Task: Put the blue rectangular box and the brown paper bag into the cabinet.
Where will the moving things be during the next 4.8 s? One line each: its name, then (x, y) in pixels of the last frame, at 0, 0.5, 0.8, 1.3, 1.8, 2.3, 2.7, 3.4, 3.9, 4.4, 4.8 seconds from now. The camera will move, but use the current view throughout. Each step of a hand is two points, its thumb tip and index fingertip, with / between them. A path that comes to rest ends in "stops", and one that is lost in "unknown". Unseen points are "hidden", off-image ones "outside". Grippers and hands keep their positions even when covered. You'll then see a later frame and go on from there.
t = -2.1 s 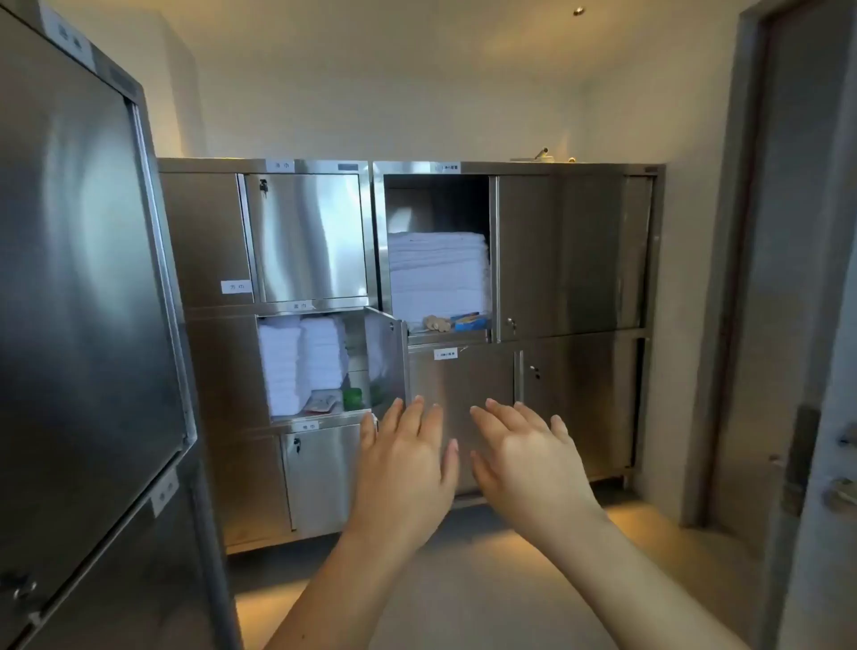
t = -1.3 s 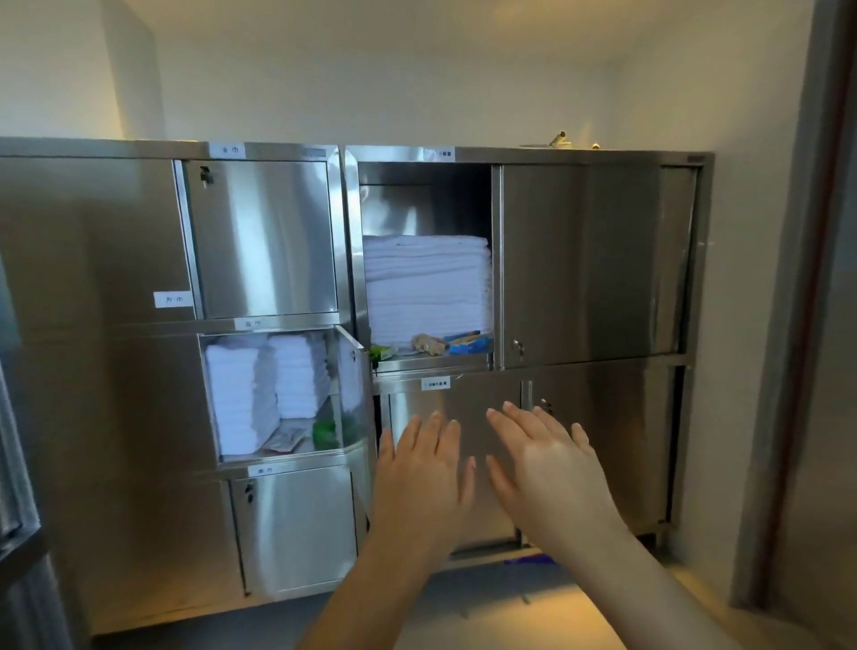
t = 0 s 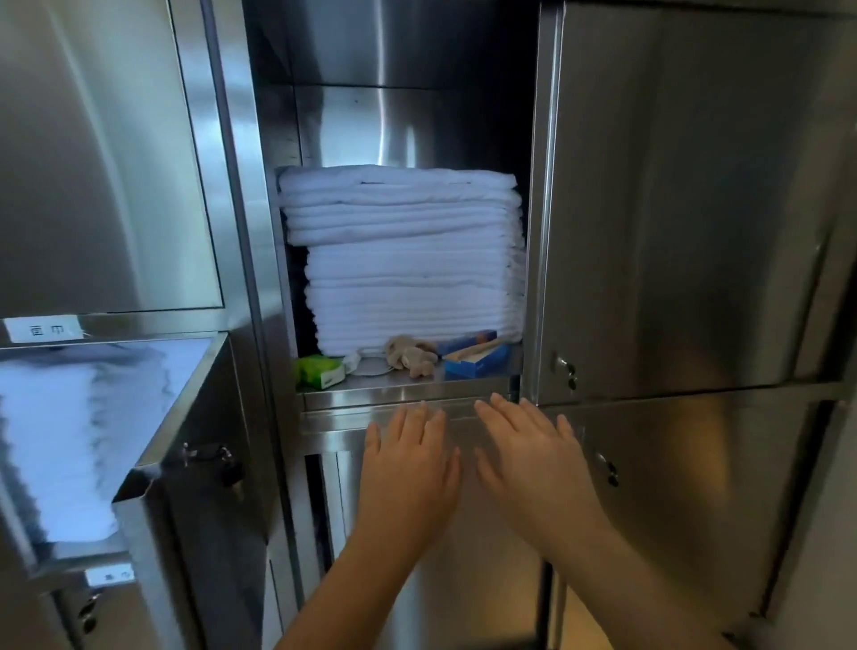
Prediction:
blue rectangular box with flower print: (466, 342) (466, 342) (466, 342) (466, 342) (466, 342) (466, 342) (466, 342) (462, 349) (454, 344) (429, 339) (402, 350)
brown paper bag: (474, 350) (474, 350) (474, 350) (474, 350) (474, 350) (474, 350) (474, 350) (478, 355) (476, 358) (455, 354) (431, 364)
left hand: (458, 439)/(444, 394) (474, 373)/(461, 345) (469, 368)/(457, 346) (448, 376)/(443, 356) (446, 365)/(443, 351) (441, 369)/(442, 347) (444, 352)/(447, 345) (441, 365)/(447, 349) (438, 358)/(441, 345) (419, 350)/(418, 345) (385, 372)/(389, 357)
right hand: (468, 440)/(470, 386) (488, 382)/(485, 346) (476, 374)/(476, 344) (462, 379)/(462, 355) (466, 368)/(461, 347) (456, 357)/(454, 350) (463, 356)/(457, 351) (467, 360)/(459, 351) (464, 363)/(453, 355) (446, 352)/(435, 354) (424, 372)/(410, 367)

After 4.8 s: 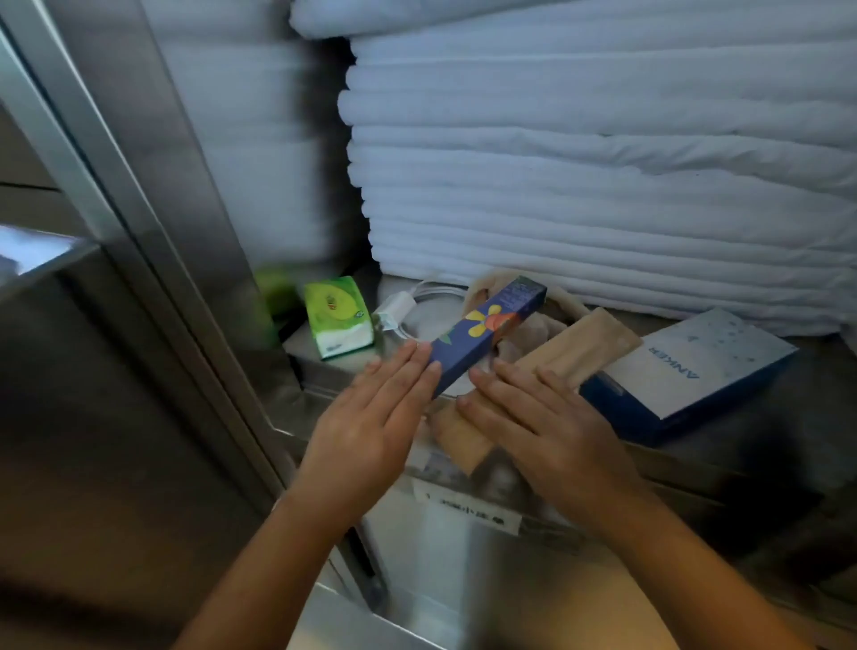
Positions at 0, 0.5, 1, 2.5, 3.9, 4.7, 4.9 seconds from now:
blue rectangular box with flower print: (470, 338) (343, 419) (179, 559) hidden hidden hidden hidden
brown paper bag: (536, 386) (423, 469) (301, 584) hidden hidden hidden hidden
left hand: (404, 392)/(426, 356) (268, 518)/(294, 459) outside unknown
right hand: (500, 421)/(470, 392) (388, 515)/(340, 494) (280, 649)/outside unknown

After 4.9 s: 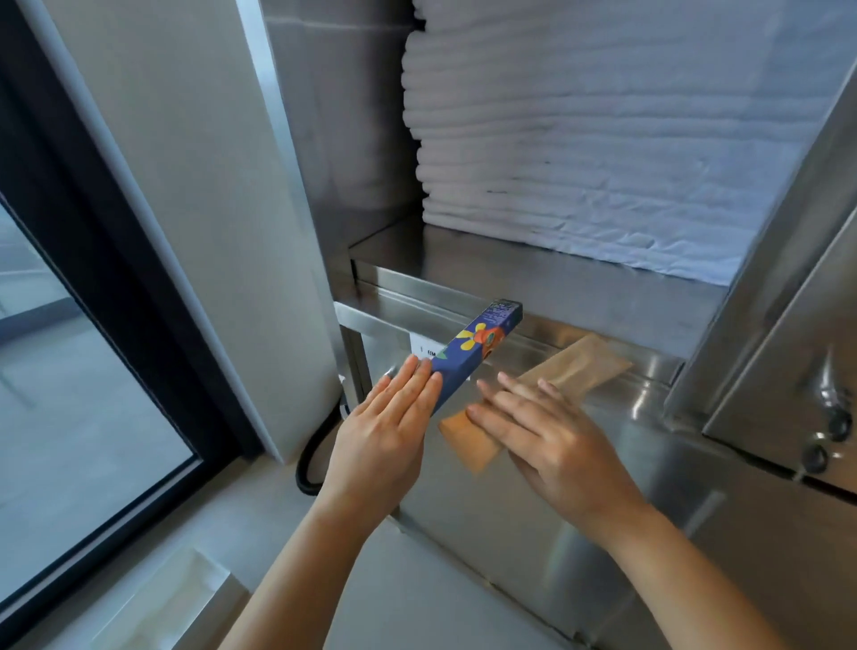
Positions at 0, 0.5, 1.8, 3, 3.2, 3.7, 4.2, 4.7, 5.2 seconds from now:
blue rectangular box with flower print: (463, 352) (490, 299) (510, 272) (478, 259) (466, 254) (446, 247) (431, 243) (426, 240) (422, 248)
brown paper bag: (534, 399) (539, 327) (541, 297) (505, 275) (490, 270) (464, 263) (448, 258) (445, 258) (441, 260)
left hand: (404, 431)/(425, 383) (440, 339)/(461, 308) (467, 311)/(489, 282) (470, 279)/(467, 275) (463, 266)/(457, 273) (441, 260)/(436, 262) (425, 253)/(422, 256) (421, 248)/(420, 253) (491, 267)/(491, 250)
right hand: (512, 425)/(477, 402) (521, 338)/(496, 323) (498, 297)/(508, 270) (463, 299)/(482, 265) (451, 291)/(469, 259) (428, 290)/(445, 246) (414, 283)/(429, 244) (413, 282)/(426, 240) (511, 270)/(525, 244)

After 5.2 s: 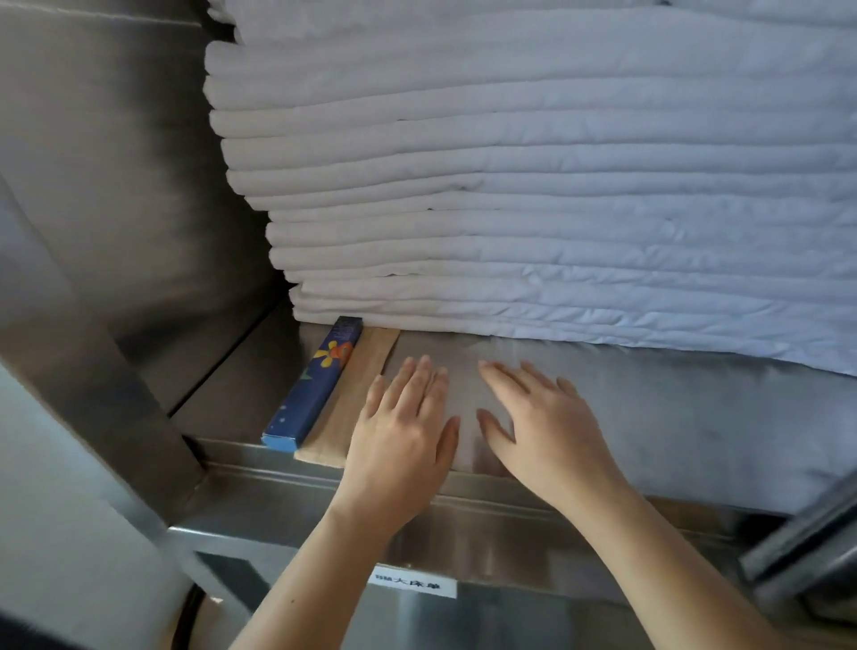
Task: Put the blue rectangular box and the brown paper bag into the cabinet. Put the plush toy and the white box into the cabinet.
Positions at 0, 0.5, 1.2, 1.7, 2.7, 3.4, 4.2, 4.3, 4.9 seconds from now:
left hand: (448, 416)/(434, 380) (566, 459)/(561, 408) (694, 603)/(711, 539) unknown
right hand: (478, 412)/(482, 363) (612, 473)/(626, 418) outside/(797, 596) unknown

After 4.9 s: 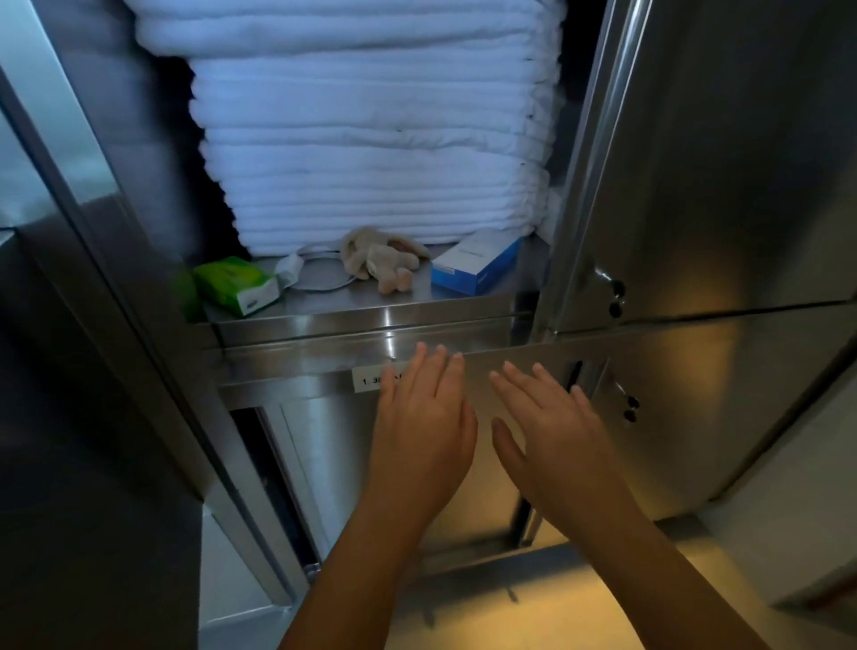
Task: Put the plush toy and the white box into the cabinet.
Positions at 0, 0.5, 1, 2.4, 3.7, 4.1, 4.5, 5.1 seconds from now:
beige plush bunny: (382, 259) (382, 259) (382, 259) (382, 259) (384, 276) stops
left hand: (455, 411)/(450, 364) (433, 333)/(426, 300) (405, 300)/(401, 272) (381, 276)/(378, 263) (424, 321)/(407, 273) (427, 317)/(408, 275) (425, 326)/(406, 276) (417, 318)/(401, 271)
right hand: (489, 414)/(486, 360) (460, 330)/(456, 295) (428, 295)/(421, 265) (384, 279)/(387, 259) (445, 295)/(443, 262) (452, 292)/(445, 262) (456, 288)/(447, 262) (456, 296)/(443, 266)

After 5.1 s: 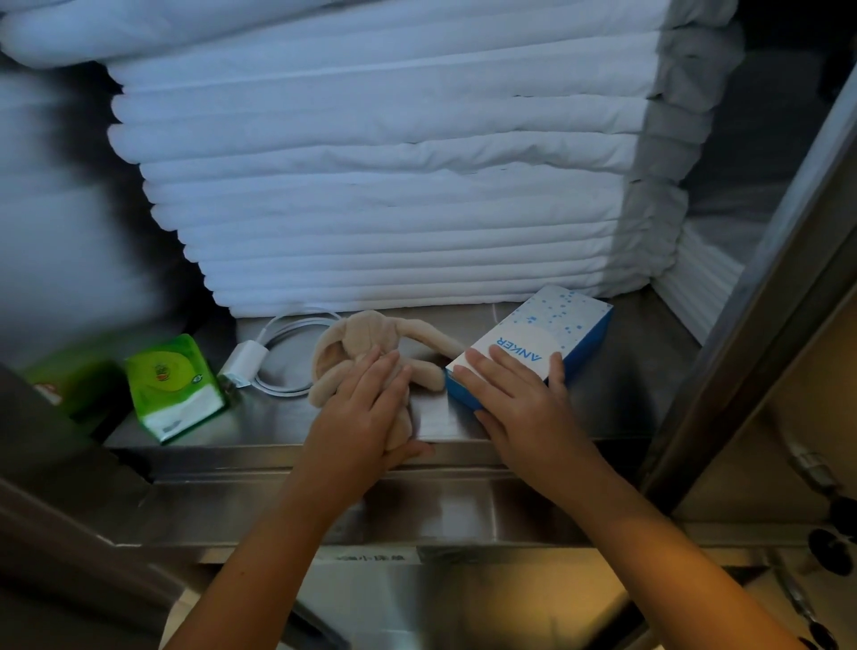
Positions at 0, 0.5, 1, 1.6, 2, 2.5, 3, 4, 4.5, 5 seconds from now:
beige plush bunny: (374, 369) (371, 367) (372, 362) (372, 370) (366, 378) (363, 384) (360, 388) (348, 406) (332, 435) (276, 577)
white and blue Anker box: (532, 348) (528, 350) (522, 347) (489, 376) (485, 382) (482, 391) (479, 393) (471, 412) (467, 429) (461, 537)
left hand: (417, 456)/(399, 374) (409, 458)/(400, 378) (422, 443)/(401, 378) (429, 445)/(402, 381) (398, 446)/(398, 389) (393, 450)/(395, 395) (391, 454)/(400, 397) (371, 457)/(376, 406) (373, 487)/(370, 433) (345, 607)/(343, 550)
right hand: (487, 421)/(467, 372) (481, 408)/(456, 360) (452, 397)/(430, 340) (450, 454)/(414, 407) (458, 460)/(417, 395) (475, 484)/(431, 411) (472, 476)/(436, 408) (477, 523)/(431, 431) (472, 526)/(421, 450) (470, 606)/(392, 561)

